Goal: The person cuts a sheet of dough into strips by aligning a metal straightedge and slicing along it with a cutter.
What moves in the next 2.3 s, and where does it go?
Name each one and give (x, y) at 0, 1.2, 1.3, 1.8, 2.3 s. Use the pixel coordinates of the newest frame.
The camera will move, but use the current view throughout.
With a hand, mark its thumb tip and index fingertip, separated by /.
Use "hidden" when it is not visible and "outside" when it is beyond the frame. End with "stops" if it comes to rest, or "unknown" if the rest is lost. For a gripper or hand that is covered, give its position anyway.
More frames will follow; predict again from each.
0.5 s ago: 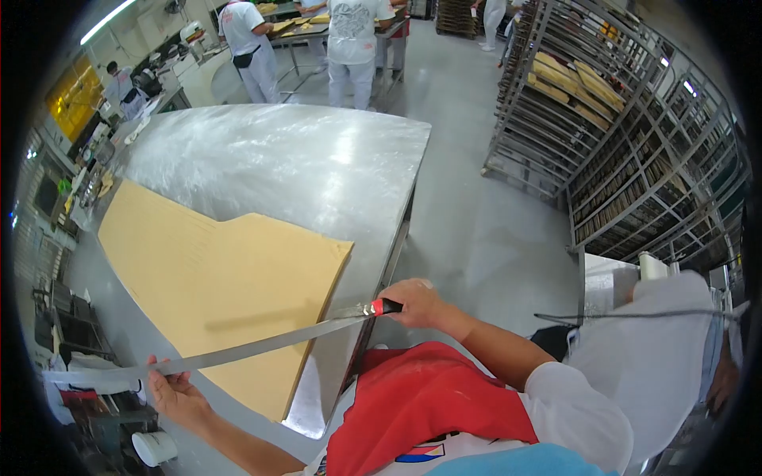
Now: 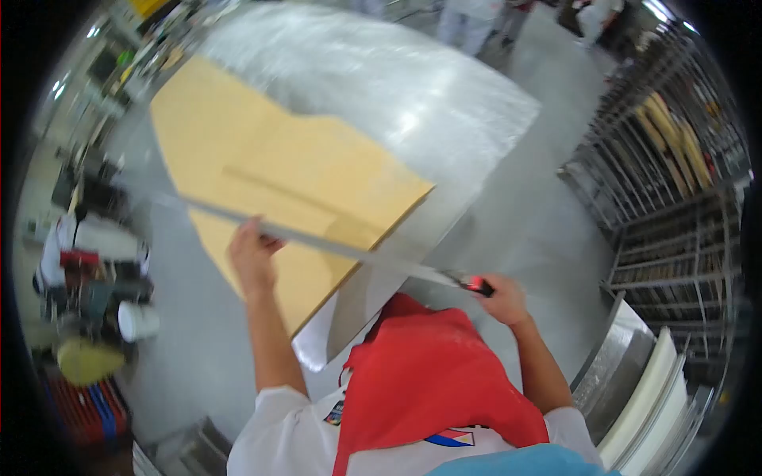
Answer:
long metal blade with red and black handle: (327, 246) (411, 232) (411, 232) (410, 230) (405, 236)
left hand: (252, 221)/(263, 217) (413, 232)/(421, 235) (413, 231)/(420, 234) (414, 231)/(417, 232) (371, 199)/(361, 198)
right hand: (474, 297)/(479, 282) (531, 361)/(539, 350) stops

